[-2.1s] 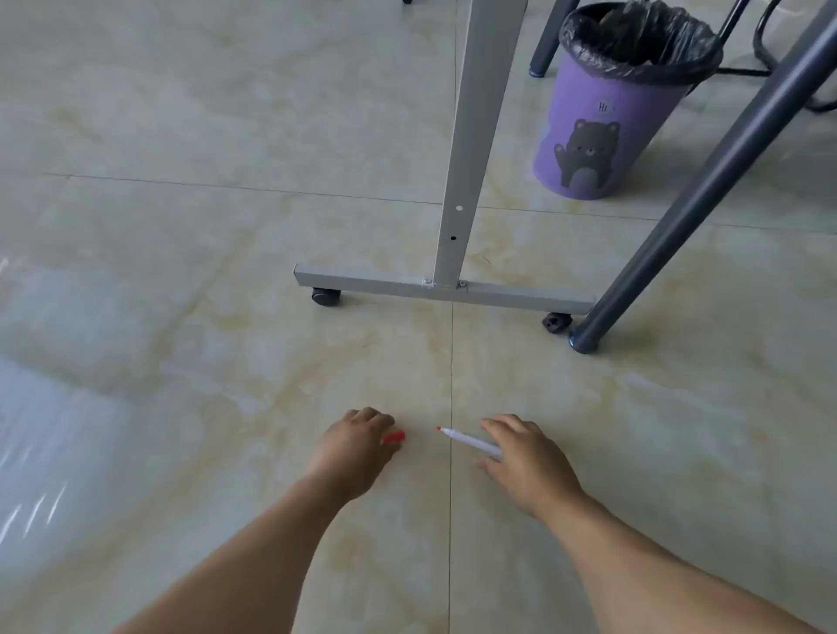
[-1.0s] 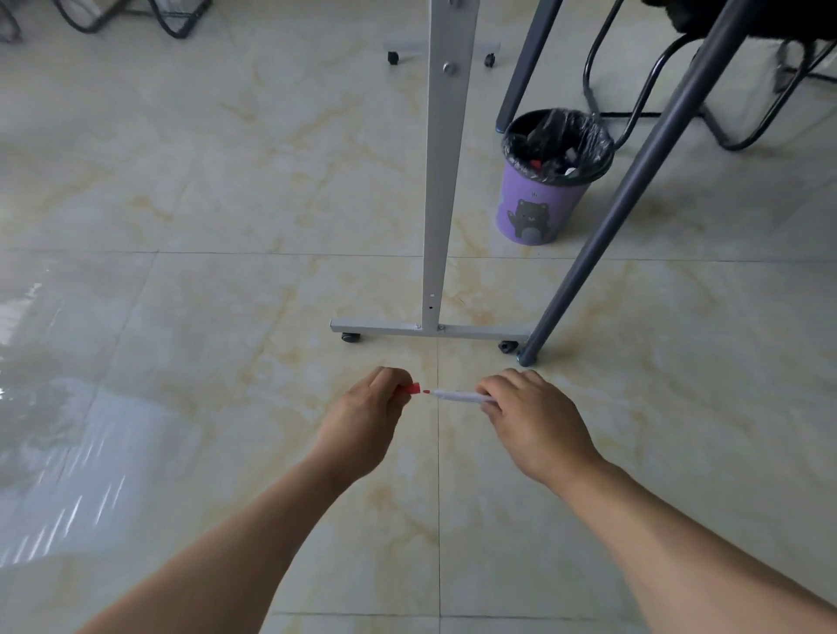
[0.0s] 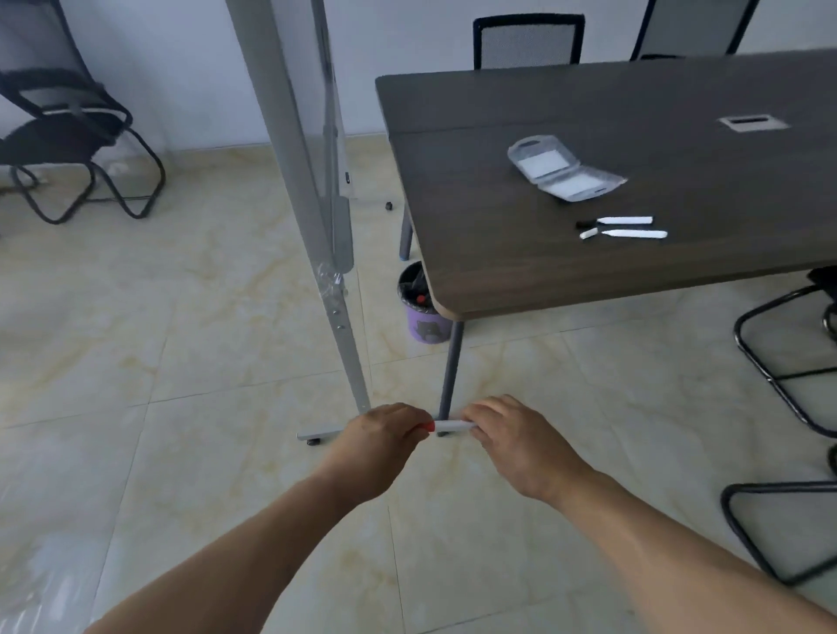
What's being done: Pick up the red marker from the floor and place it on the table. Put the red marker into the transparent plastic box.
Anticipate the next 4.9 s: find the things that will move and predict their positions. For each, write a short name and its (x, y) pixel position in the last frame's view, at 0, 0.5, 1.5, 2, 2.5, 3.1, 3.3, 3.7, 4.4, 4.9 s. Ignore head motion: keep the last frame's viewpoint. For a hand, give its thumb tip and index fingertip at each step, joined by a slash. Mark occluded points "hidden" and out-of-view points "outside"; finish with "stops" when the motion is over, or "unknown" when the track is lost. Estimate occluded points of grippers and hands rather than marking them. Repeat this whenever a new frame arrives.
red marker with white barrel: (451, 426) (602, 333) (627, 201) (611, 215) stops
red marker cap: (428, 426) (579, 327) (607, 200) (597, 210) stops
black marker cap: (585, 224) (585, 224) (585, 224) (585, 224) (591, 225) (594, 225) stops
left hand: (421, 427)/(430, 425) (594, 322)/(592, 316) (603, 196)/(606, 197) (592, 204)/(599, 205) (601, 214)/(598, 210) (599, 211)/(595, 213) (604, 208)/(597, 215) (610, 205)/(599, 219) (610, 212)/(592, 222) (609, 218)/(592, 235)
right hand: (473, 428)/(464, 423) (649, 329)/(627, 317) (655, 186)/(653, 186) (637, 201)/(631, 202) (647, 209)/(640, 210) (650, 214)/(646, 217) (650, 215)/(647, 219) (642, 214)/(636, 218) (653, 226)/(645, 222) (651, 233)/(645, 230)

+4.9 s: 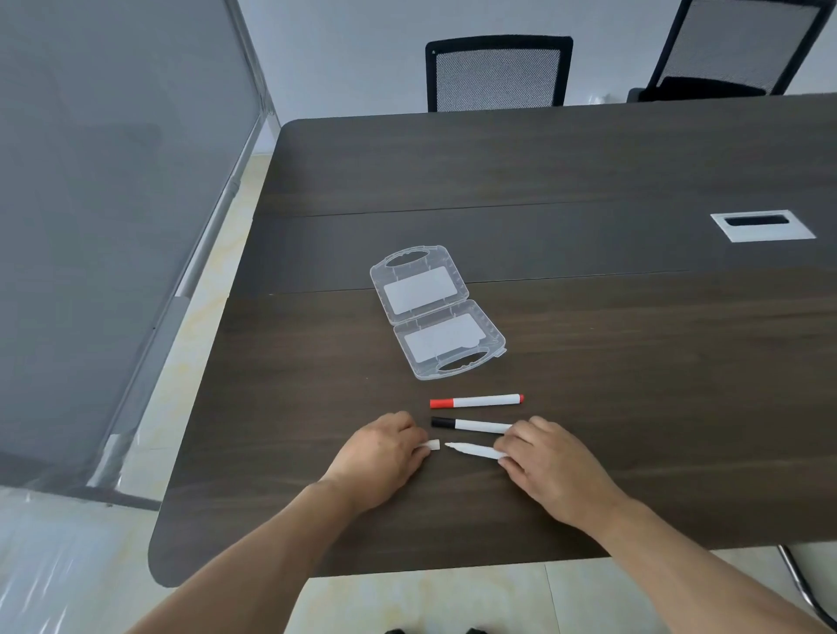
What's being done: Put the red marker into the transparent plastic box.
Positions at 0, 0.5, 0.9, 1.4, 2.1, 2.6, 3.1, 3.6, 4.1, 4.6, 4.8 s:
red marker with white barrel: (477, 401) (477, 401) (477, 401) (477, 401) (467, 400) (450, 337) (430, 312) stops
red marker cap: (442, 403) (442, 403) (442, 403) (442, 403) (436, 402) (421, 338) (407, 318) stops
left hand: (430, 442)/(422, 446) (433, 441)/(427, 445) (439, 443)/(433, 451) (442, 424)/(433, 420) (433, 398)/(436, 391) (414, 338)/(413, 331) (405, 316)/(405, 309) (408, 320)/(408, 313) (401, 323)/(404, 322) stops
right hand: (502, 463)/(497, 453) (495, 458)/(490, 452) (487, 454)/(482, 448) (494, 431)/(496, 418) (495, 402)/(488, 395) (493, 345)/(477, 328) (463, 306)/(452, 302) (457, 310)/(448, 307) stops

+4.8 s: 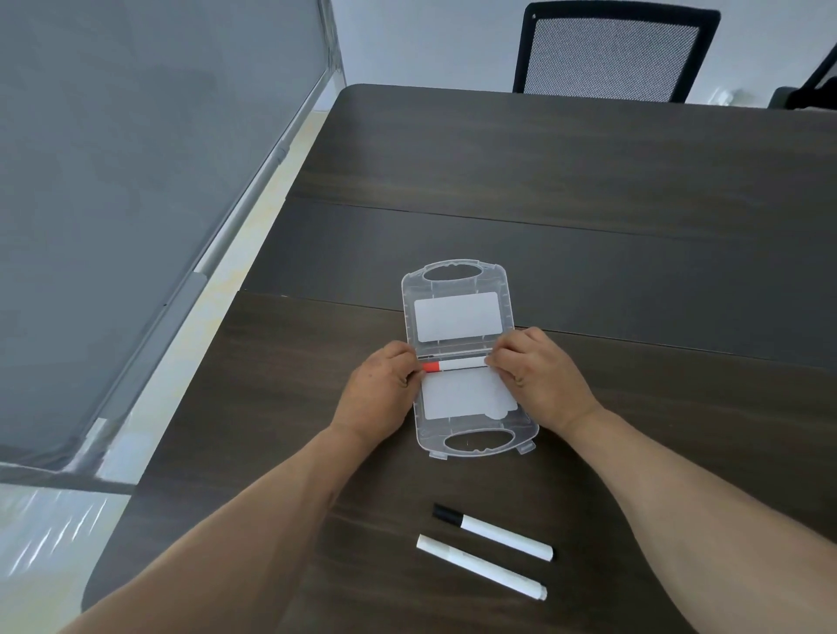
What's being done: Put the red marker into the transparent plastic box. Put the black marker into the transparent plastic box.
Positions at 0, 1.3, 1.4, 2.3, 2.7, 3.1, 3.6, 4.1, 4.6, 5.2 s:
black marker with white barrel: (496, 532) (486, 521) (484, 517) (462, 362) (459, 368) (459, 371) (461, 369) stops
left hand: (420, 370)/(420, 372) (452, 525)/(452, 513) (447, 523)/(447, 513) (426, 367)/(420, 368) (425, 373)/(420, 376) (422, 377)/(418, 382) (421, 379)/(421, 384) (413, 379)/(415, 380) (444, 435)/(439, 425) (436, 566)/(440, 553)
right hand: (497, 367)/(492, 363) (521, 536)/(515, 523) (521, 530)/(515, 519) (499, 377)/(491, 362) (492, 376)/(488, 369) (490, 374)/(491, 374) (491, 370)/(493, 373) (498, 369)/(496, 369) (497, 492)/(498, 484) (510, 571)/(501, 558)

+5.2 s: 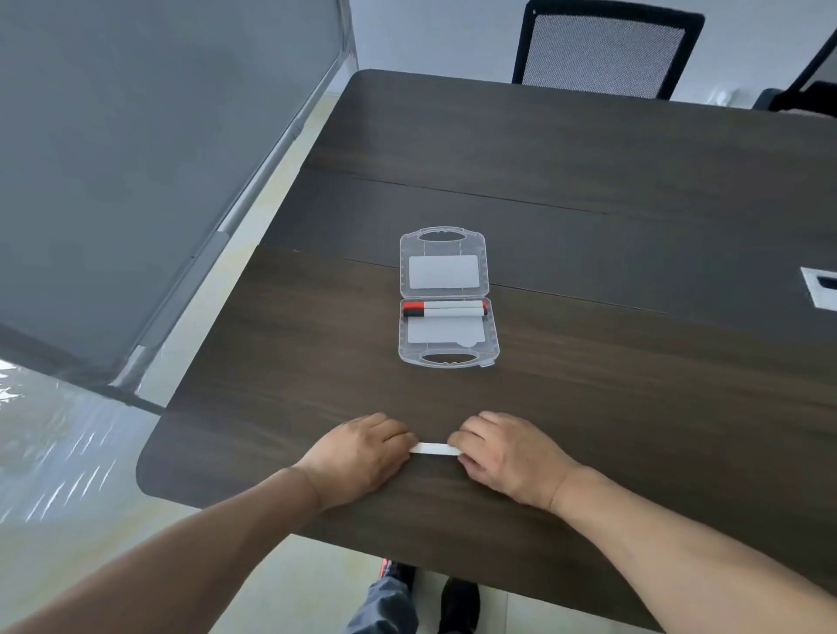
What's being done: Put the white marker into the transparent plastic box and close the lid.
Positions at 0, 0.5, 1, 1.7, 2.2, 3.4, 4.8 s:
white marker: (435, 448) (443, 324) (438, 315) (437, 318) (438, 319) (443, 317) hidden
transparent plastic box: (446, 298) (446, 298) (446, 298) (446, 298) (446, 298) (444, 293) (444, 332)
left hand: (408, 449)/(412, 442) (406, 327)/(406, 330) (409, 313)/(402, 322) (410, 317)/(404, 326) (409, 318)/(403, 325) (410, 214)/(406, 212) (399, 364)/(413, 345)
right hand: (463, 451)/(459, 447) (475, 328)/(474, 329) (465, 318)/(462, 316) (460, 316)/(458, 317) (460, 315)/(460, 317) (493, 338)/(491, 342) (499, 347)/(488, 341)

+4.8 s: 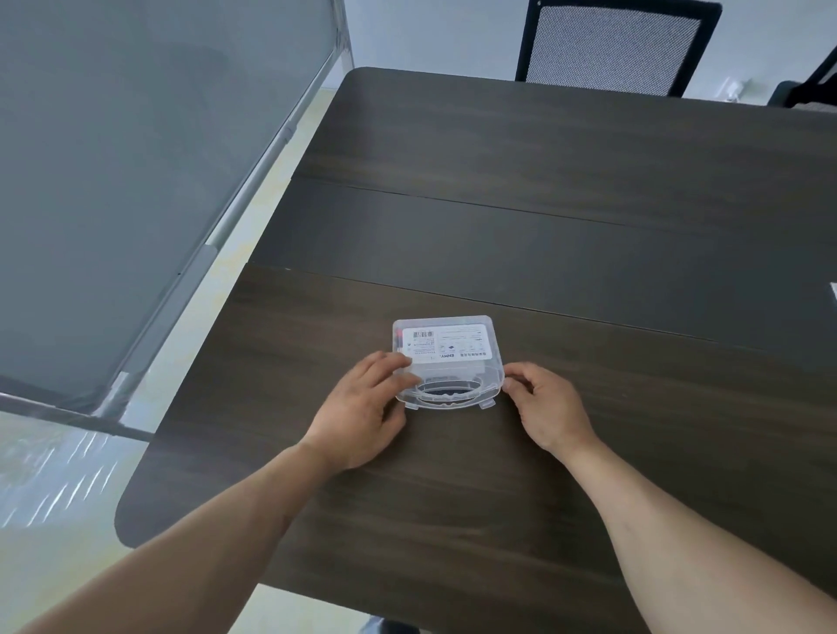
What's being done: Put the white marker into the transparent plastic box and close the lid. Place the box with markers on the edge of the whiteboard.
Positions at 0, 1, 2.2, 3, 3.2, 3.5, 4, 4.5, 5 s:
transparent plastic box: (447, 361) (445, 361) (439, 358) (175, 289) (117, 284) (89, 302) (101, 318) (106, 323) (113, 325)
left hand: (399, 401)/(413, 379) (414, 398)/(418, 384) (401, 406)/(392, 358) (121, 353)/(123, 351) (67, 354)/(82, 343) (45, 362)/(61, 347) (81, 366)/(76, 346) (86, 361)/(72, 342) (99, 363)/(78, 346)
right hand: (507, 379)/(494, 372) (483, 403)/(477, 365) (469, 402)/(482, 346) (193, 276)/(202, 267) (133, 241)/(167, 268) (89, 250)/(113, 271) (102, 273)/(121, 288) (107, 278)/(125, 292) (109, 276)/(130, 291)

